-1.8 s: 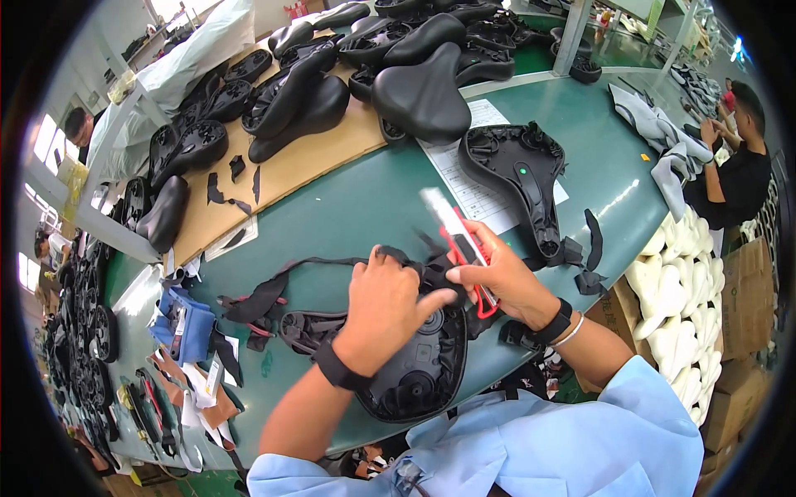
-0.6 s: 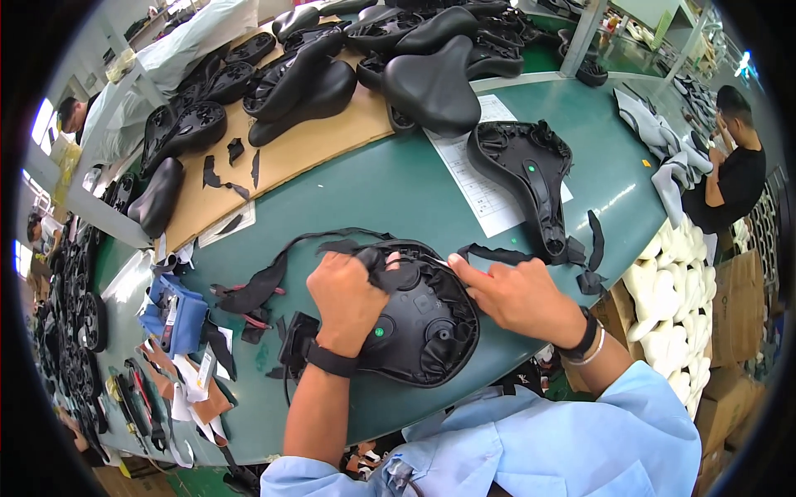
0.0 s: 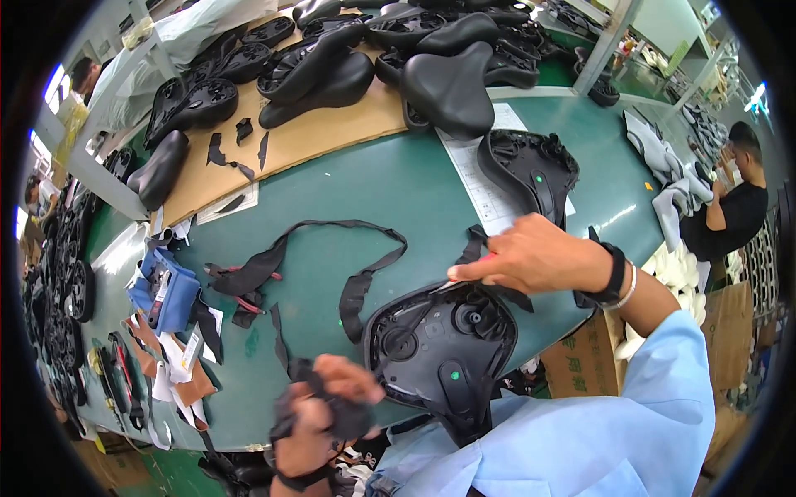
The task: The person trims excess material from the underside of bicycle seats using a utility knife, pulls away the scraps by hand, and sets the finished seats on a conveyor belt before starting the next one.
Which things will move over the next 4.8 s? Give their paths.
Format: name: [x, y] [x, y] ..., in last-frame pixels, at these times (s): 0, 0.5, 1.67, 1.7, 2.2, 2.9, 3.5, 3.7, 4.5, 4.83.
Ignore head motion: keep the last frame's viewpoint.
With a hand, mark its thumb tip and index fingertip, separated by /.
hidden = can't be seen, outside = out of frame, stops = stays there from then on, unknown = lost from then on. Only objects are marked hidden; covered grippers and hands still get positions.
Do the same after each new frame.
red utility knife: [470, 270] [491, 301] [505, 310] [507, 310] [505, 312] [486, 325] [499, 306] [444, 317] [474, 286] [456, 247]
black bicycle seat: [442, 354] [434, 366] [451, 370] [453, 371] [441, 368] [393, 332] [402, 321] [374, 331] hidden hidden
black bicycle seat: [308, 60] [308, 60] [308, 60] [308, 60] [308, 60] [308, 60] [308, 60] [308, 60] [289, 67] [367, 218]
black trim strip: [336, 404] [410, 293] [430, 191] stops
left hand: [271, 391]/[344, 381] [426, 314]/[408, 298] [466, 329]/[453, 332] [466, 329]/[456, 332] [297, 314]/[301, 317] [440, 332]/[426, 346] [370, 364]/[363, 357] [318, 301]/[315, 310] [291, 90]/[294, 98] [392, 283]/[382, 252]
right hand: [493, 284]/[457, 276] [516, 312]/[482, 283] [524, 332]/[500, 299] [526, 334]/[500, 304] [494, 356]/[515, 289] [498, 342]/[492, 296] [485, 344]/[486, 305] [444, 336]/[437, 310] [460, 299]/[463, 277] [437, 248]/[437, 234]

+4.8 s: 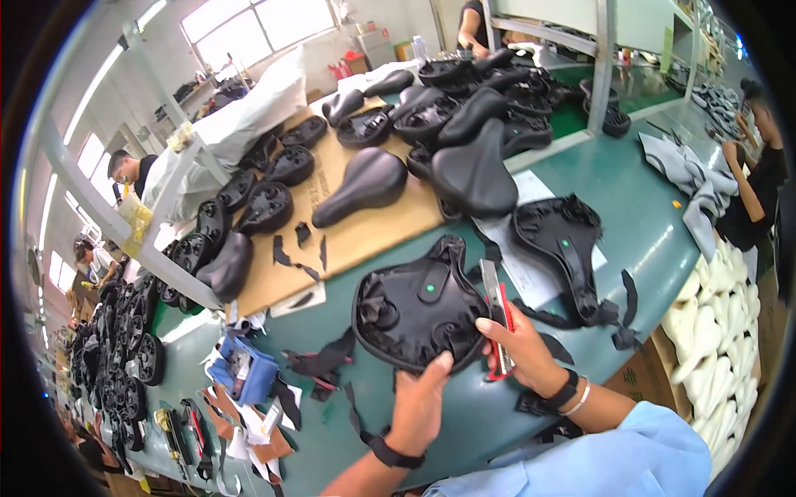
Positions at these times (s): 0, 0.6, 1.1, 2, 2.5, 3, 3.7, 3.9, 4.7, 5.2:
red utility knife: [498, 321] [522, 359] [546, 383] [497, 367] [536, 392] [513, 383] [534, 371] [535, 363] [524, 347] [523, 387]
black bicycle seat: [420, 311] [456, 398] [459, 398] [477, 432] [468, 418] [452, 397] [488, 420] [486, 417] [470, 413] [449, 397]
black trim strip: hidden hidden hidden [491, 383] [434, 390] [399, 334] [322, 437] [455, 361] [356, 403] [351, 436]
left hand: [445, 356]/[437, 332] [416, 382]/[412, 368] [430, 370]/[424, 364] [496, 385]/[476, 389] [419, 358]/[440, 378] [407, 331]/[406, 344] [268, 403]/[298, 382] [462, 388]/[441, 365] [402, 388]/[382, 387] [496, 397]/[486, 411]
right hand: [481, 324]/[482, 311] [536, 371]/[522, 345] [557, 404]/[538, 378] [505, 396]/[498, 348] [557, 415]/[541, 387] [532, 401]/[512, 372] [568, 379]/[537, 362] [562, 366]/[530, 352] [509, 373]/[532, 313] [540, 402]/[527, 369]

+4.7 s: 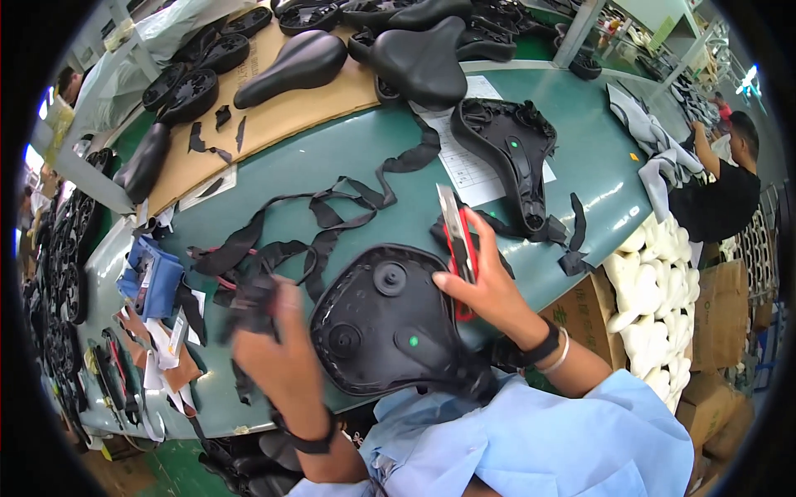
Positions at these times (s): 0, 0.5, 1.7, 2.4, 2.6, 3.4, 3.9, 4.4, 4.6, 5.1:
red utility knife: [459, 248] [459, 296] [474, 259] [480, 227] [456, 280] [464, 345] [510, 196] [462, 279] [433, 289] [434, 287]
black bicycle seat: [392, 326] [366, 300] hidden hidden hidden hidden hidden hidden hidden hidden
black bicycle seat: [296, 66] [296, 66] [289, 62] [399, 292] [357, 307] [354, 341] [357, 337] [374, 346] [373, 334] [350, 302]
black trim strip: [252, 304] [250, 367] stops
black trim strip: hidden hidden hidden hidden hidden hidden [460, 247] [355, 296] [338, 276] [315, 249]
left hand: [307, 283]/[283, 283] [423, 307]/[411, 324] [275, 108]/[246, 98] [249, 268]/[319, 282] [316, 284]/[324, 282] [297, 310]/[292, 310] [289, 345]/[247, 339] [396, 292]/[371, 304] [381, 272]/[374, 277] [318, 231]/[309, 254]
right hand: [440, 279]/[471, 211] [478, 319]/[465, 272] [467, 277]/[471, 256] [472, 248]/[472, 216] [457, 299]/[454, 267] [473, 369]/[472, 324] [488, 208]/[490, 184] [466, 307]/[454, 256] [459, 321]/[434, 284] [450, 310]/[433, 269]

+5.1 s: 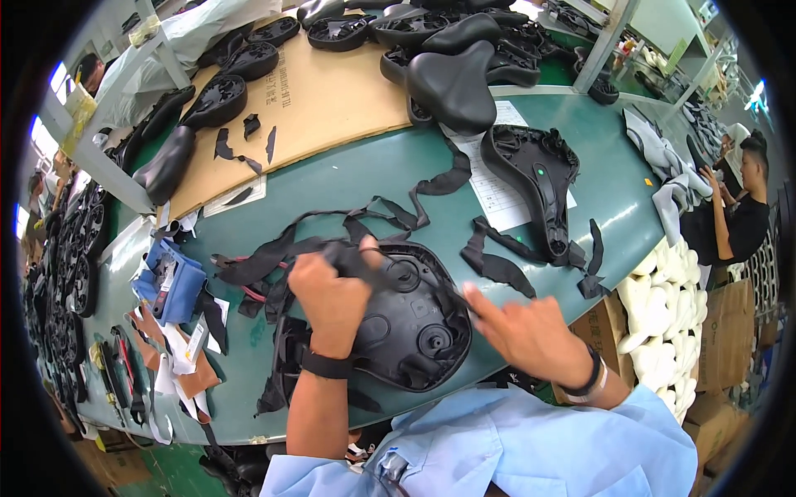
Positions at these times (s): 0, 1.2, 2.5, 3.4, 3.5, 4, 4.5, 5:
red utility knife: [470, 306] [557, 323] [525, 303] [509, 309] [494, 312] [501, 283] [510, 363] [525, 230]
black bicycle seat: [400, 319] [476, 359] hidden hidden hidden hidden hidden hidden
black bicycle seat: [453, 88] [453, 88] [452, 86] [406, 293] [412, 293] [421, 321] [409, 361] [421, 346]
black trim strip: [354, 263] [409, 229] hidden [361, 169] stops
left hand: [361, 247]/[351, 269] [419, 211]/[430, 216] [419, 75]/[408, 89] [318, 277]/[308, 259] [331, 265]/[340, 260] [399, 262]/[388, 267] [368, 334]/[354, 330] [368, 355]/[340, 330]
right hand: [483, 328]/[471, 289] [563, 345]/[541, 313] [516, 311]/[524, 285] [499, 314]/[500, 297] [488, 322]/[487, 304] [516, 295]/[483, 286] [510, 388]/[511, 338] [511, 264]/[525, 208]

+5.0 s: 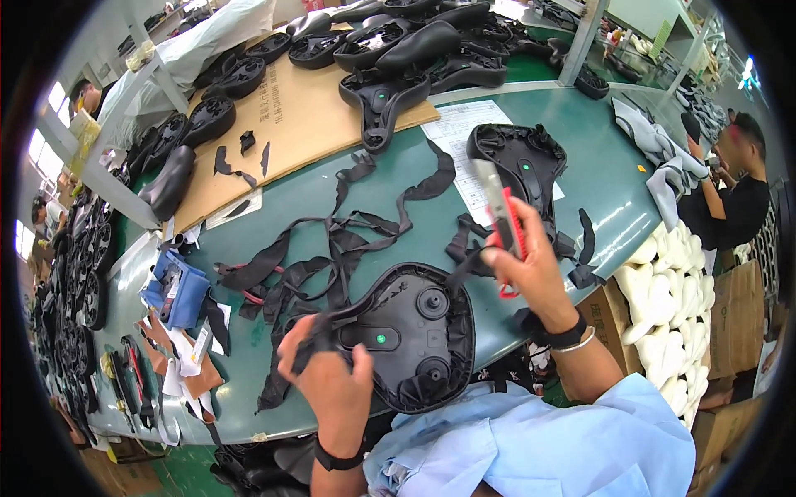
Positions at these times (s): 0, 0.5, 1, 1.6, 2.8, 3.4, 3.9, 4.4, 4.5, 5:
red utility knife: [501, 221] [521, 249] [477, 221] [472, 269] [465, 250] [514, 291] [517, 307] [480, 282] [516, 245] [511, 264]
black bicycle seat: [404, 338] [425, 303] [431, 327] [430, 319] [441, 328] [444, 337] [444, 339] [421, 353] [380, 302] hidden
black trim strip: [466, 267] [488, 260] [457, 249] [419, 245] [427, 354] [300, 314] [410, 222] hidden hidden hidden
left hand: [357, 349]/[328, 325] [421, 270]/[404, 293] [472, 280]/[440, 278] [451, 268]/[417, 276] [443, 360]/[437, 350] [195, 306]/[208, 303] [339, 138]/[360, 182] [385, 307]/[350, 321] [325, 263]/[303, 289] [399, 148]/[368, 140]
right hand: [488, 255]/[501, 200] [517, 280]/[523, 224] [470, 260]/[476, 199] [497, 300]/[475, 265] [475, 267]/[437, 263] [541, 313]/[509, 277] [536, 335]/[518, 294] [477, 314]/[498, 253] [503, 273]/[518, 232] [501, 279]/[508, 248]

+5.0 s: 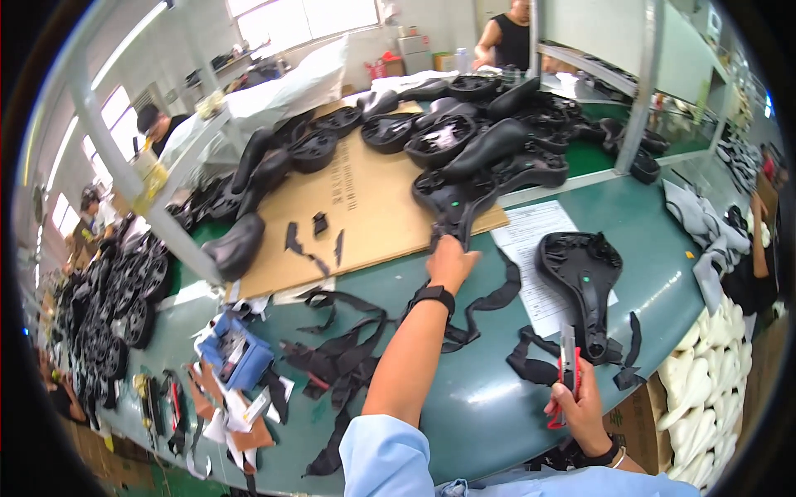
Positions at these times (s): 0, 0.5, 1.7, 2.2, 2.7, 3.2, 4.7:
red utility knife: [567, 373] [561, 357] [499, 407] [506, 390] [530, 418] [522, 410] [573, 409]
black bicycle seat: [454, 203] [481, 405] [450, 448] [473, 452] [473, 429] [456, 411] [487, 439]
black trim strip: hidden hidden hidden [495, 410] [432, 401] [427, 349] [396, 354]
left hand: [473, 253]/[443, 241] [400, 404]/[394, 356] [402, 422]/[391, 418] [494, 398]/[474, 400] [446, 369]/[452, 371] [423, 338]/[421, 342] [436, 387]/[401, 389]
right hand: [556, 387]/[566, 357] [552, 373]/[557, 345] [514, 417]/[517, 375] [515, 420]/[520, 373] [542, 438]/[530, 409] [539, 426]/[524, 399] [565, 426]/[568, 408]

